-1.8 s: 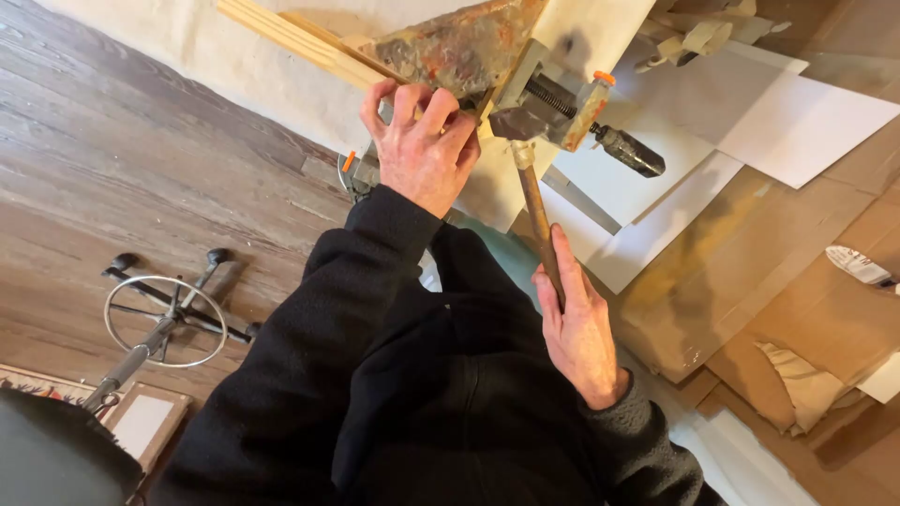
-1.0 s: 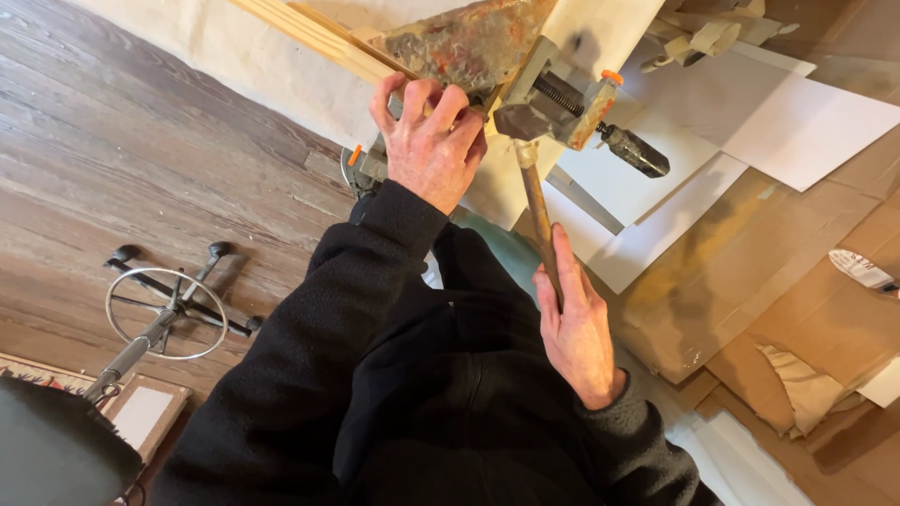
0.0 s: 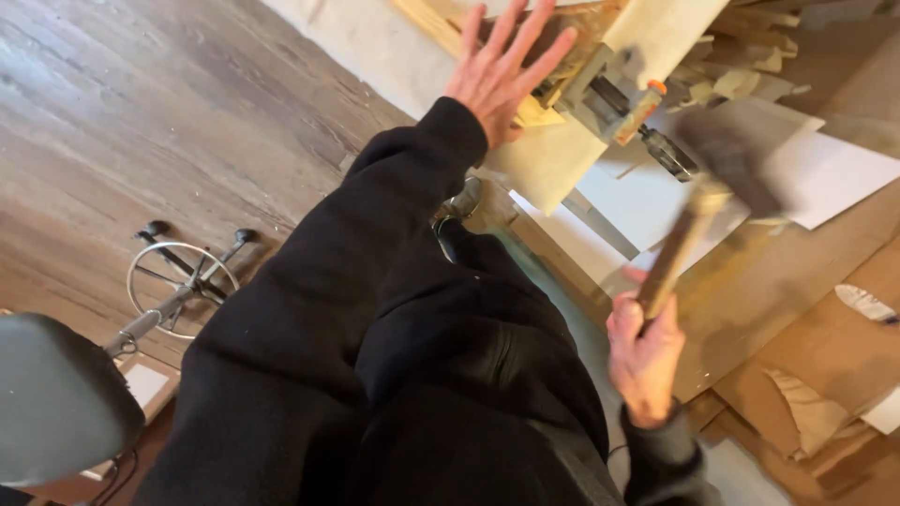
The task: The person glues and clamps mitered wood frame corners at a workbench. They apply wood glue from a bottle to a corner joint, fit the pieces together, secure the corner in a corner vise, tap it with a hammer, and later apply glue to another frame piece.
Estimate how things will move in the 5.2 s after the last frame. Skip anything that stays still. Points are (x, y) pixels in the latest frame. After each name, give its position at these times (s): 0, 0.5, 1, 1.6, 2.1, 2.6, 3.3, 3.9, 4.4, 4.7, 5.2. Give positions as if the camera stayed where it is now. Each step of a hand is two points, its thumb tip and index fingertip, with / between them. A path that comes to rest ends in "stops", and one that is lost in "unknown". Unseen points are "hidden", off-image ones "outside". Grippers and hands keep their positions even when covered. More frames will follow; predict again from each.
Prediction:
wooden-handled hammer: (695, 218) (595, 187) (619, 176) (598, 165) outside hidden hidden hidden hidden hidden hidden
black vise screw handle: (669, 155) (669, 155) (669, 155) (669, 155) (669, 155) (669, 155) (704, 141) (718, 169) (707, 150) (695, 154) (701, 131)
black vise screw handle: hidden hidden hidden hidden hidden (432, 209) (445, 200) (449, 222) (425, 221) (422, 221) (430, 203)
left hand: (524, 123)/(571, 24) (525, 134)/(580, 33) (513, 127)/(570, 28) (517, 125)/(574, 25) (532, 160)/(555, 42) (458, 216)/(437, 215) (456, 219)/(436, 232) (453, 232)/(439, 221) (413, 205)/(437, 230) (432, 228)/(415, 215) (446, 180)/(420, 155)
right hand: (626, 303)/(636, 271) (588, 270)/(591, 255) (591, 268)/(595, 250) (591, 258)/(593, 245) (840, 79)/(851, 68) unknown

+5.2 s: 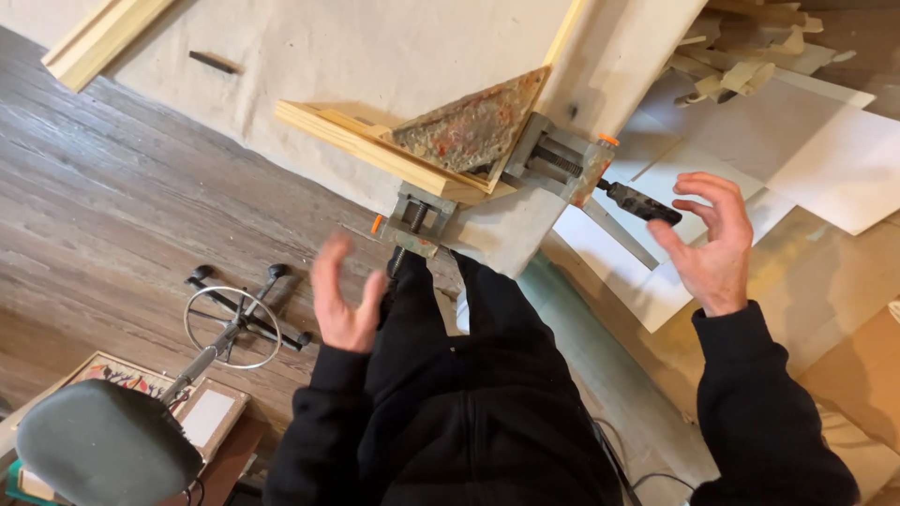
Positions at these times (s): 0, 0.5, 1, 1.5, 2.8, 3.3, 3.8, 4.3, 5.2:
paint-stained triangular block: (475, 126) (490, 122) (429, 33) (378, 26) stops
long flat wood strip: (547, 67) (547, 67) (547, 67) (536, 51) outside outside outside outside outside
left hand: (386, 269)/(364, 242) (478, 183)/(442, 96) (426, 92)/(394, 7) (431, 185)/(421, 106) (25, 265)/outside outside outside outside (152, 78)/(126, 59)
right hand: (650, 225)/(683, 188) (683, 213)/(697, 197) (623, 136)/(627, 113) (552, 49)/(540, 52) outside outside unknown

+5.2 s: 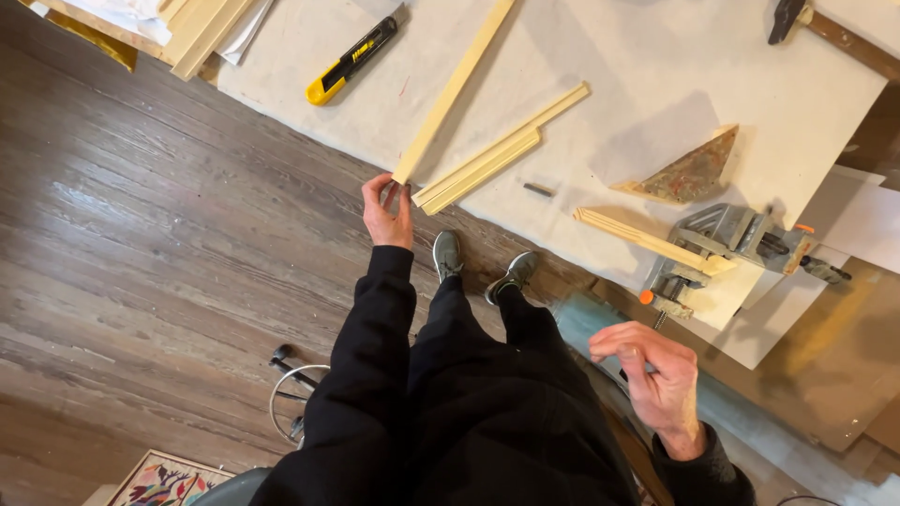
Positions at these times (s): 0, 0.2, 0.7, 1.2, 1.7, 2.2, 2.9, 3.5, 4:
long flat wood strip: (456, 84) (456, 89) (461, 115) stops
yellow and black utility knife: (353, 62) (353, 62) (353, 62) (377, 126) (722, 364) (805, 356) (778, 333) (789, 334) (767, 340)
left hand: (405, 190)/(389, 177) (410, 194)/(395, 183) (417, 197)/(394, 165) (374, 160)/(372, 128) (670, 374)/(660, 345) (697, 303)/(725, 275) (685, 287)/(715, 270) stops
right hand: (619, 344)/(603, 350) (597, 347)/(591, 341) (578, 376)/(584, 363) (593, 386)/(600, 375) (705, 373)/(719, 367) (734, 330)/(759, 312) (719, 315)/(732, 297) (729, 309)/(744, 297) (727, 316)/(741, 303)

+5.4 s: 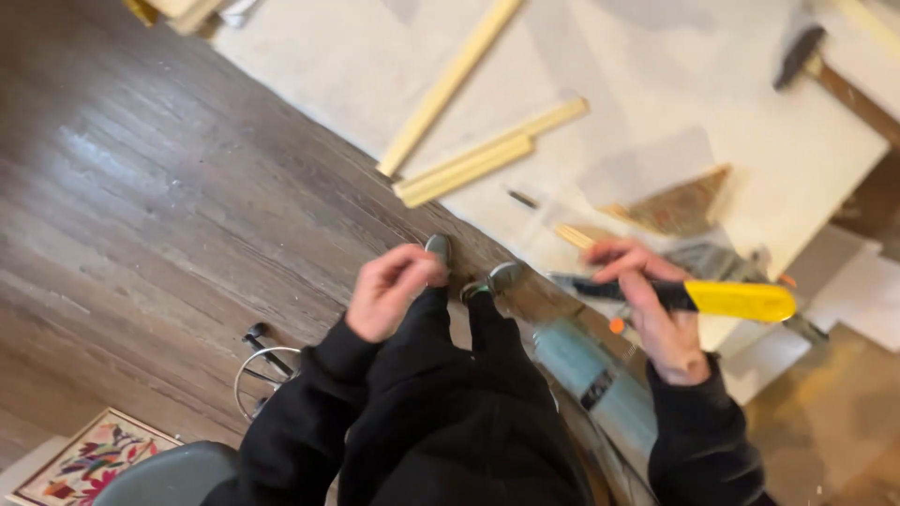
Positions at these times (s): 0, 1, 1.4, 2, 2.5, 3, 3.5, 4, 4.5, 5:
long wood molding piece: (492, 143) (492, 143) (492, 143) (492, 143) (492, 143) (492, 143) (469, 154) (386, 147) (516, 250) (476, 302)
short wood molding piece: (468, 171) (468, 171) (468, 171) (467, 186) (491, 178) (528, 270) (693, 387) (705, 372) (531, 352) (512, 332)
yellow and black utility knife: (682, 295) (359, 63) stops
left hand: (426, 266)/(437, 274) (423, 221)/(438, 217) (378, 218)/(427, 183) (449, 205)/(451, 182) (472, 190)/(477, 171) (509, 256)/(506, 242) (384, 196)/(387, 198) (233, 187)/(222, 159) (491, 310)/(522, 241) (464, 365)/(468, 317)
right hand: (600, 276)/(592, 279) (505, 236)/(502, 235) (433, 351)/(438, 298) (504, 365)/(504, 366) (500, 336)/(500, 333) (547, 324)/(560, 311) (713, 379)/(709, 366) (708, 356)/(710, 329) (559, 324)/(570, 300) (494, 335)/(508, 300)

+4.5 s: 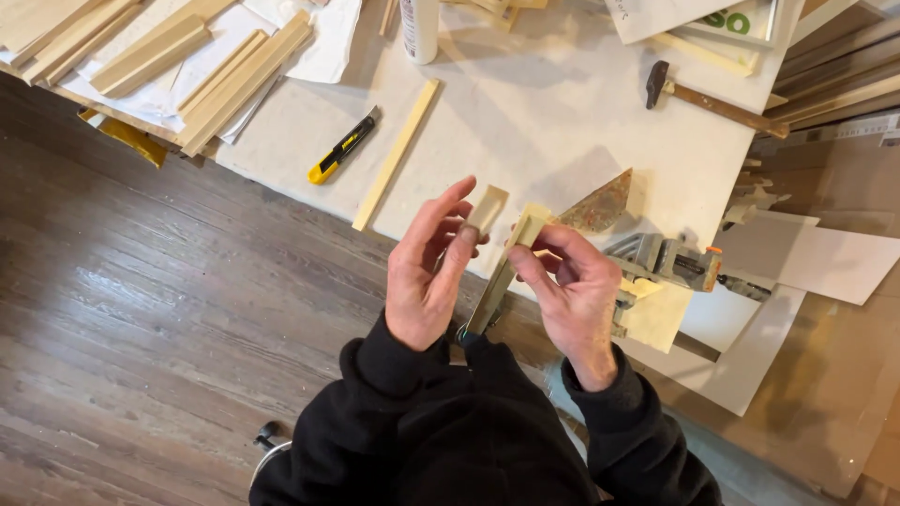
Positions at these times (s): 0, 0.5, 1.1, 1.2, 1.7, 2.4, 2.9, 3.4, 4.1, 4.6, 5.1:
long wood molding piece: (478, 218) (462, 259) (385, 310) (386, 306) (421, 282) (388, 277) (364, 270) (354, 268) stops
short wood molding piece: (503, 274) (488, 261) (475, 267) (476, 263) (488, 237) (459, 231) (435, 232) (427, 230) stops
left hand: (465, 234)/(472, 183) (459, 288)/(452, 243) (447, 301)/(433, 250) (447, 297)/(436, 247) (467, 271)/(459, 223) (441, 258)/(423, 215) (415, 259)/(399, 215) (409, 259)/(378, 223) stops
right hand: (517, 253)/(520, 236) (476, 270)/(481, 250) (463, 267)/(476, 247) (464, 264)/(476, 244) (474, 245)/(483, 228) (446, 234)/(455, 217) (420, 235)/(433, 218) (411, 233)/(426, 219) stops

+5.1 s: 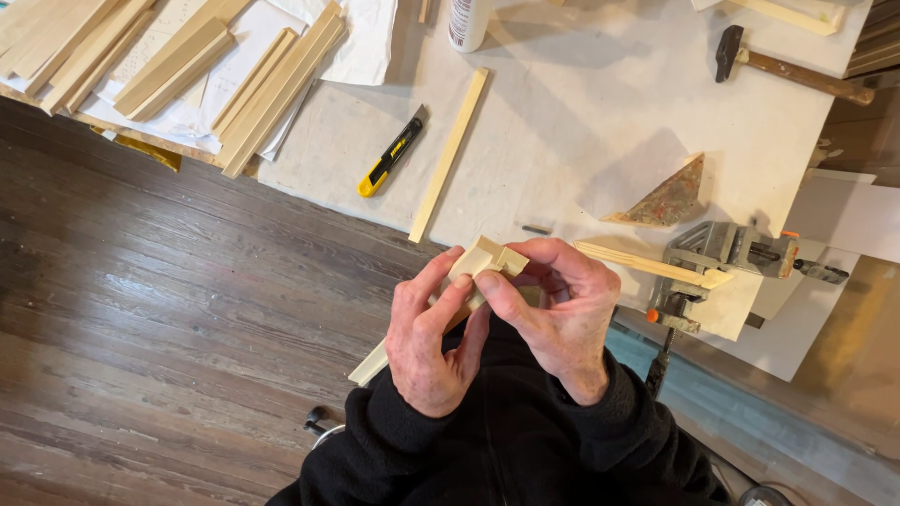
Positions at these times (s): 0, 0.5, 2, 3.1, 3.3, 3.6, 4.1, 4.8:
long wood molding piece: (425, 306) (425, 307) (470, 238) (402, 356) (391, 347) (385, 352) (419, 324) (414, 319)
short wood molding piece: (505, 266) (505, 266) (531, 192) (437, 287) (441, 280) (446, 286) (478, 301) (473, 299)
white glue bottle: (470, 24) (470, 24) (470, 24) outside (679, 36) (613, 189) (726, 83) (688, 81)
left hand: (489, 301)/(462, 274) (488, 301)/(461, 277) (520, 226)/(501, 199) (440, 304)/(415, 277) (443, 298)/(419, 268) (443, 295)/(424, 262) (504, 303)/(495, 259) (502, 288)/(495, 247)
right hand: (489, 275)/(501, 251) (489, 276)/(496, 249) (519, 202)/(516, 185) outside outside (656, 136)/(675, 87) (805, 68)/(711, 71) (739, 73)/(672, 74)

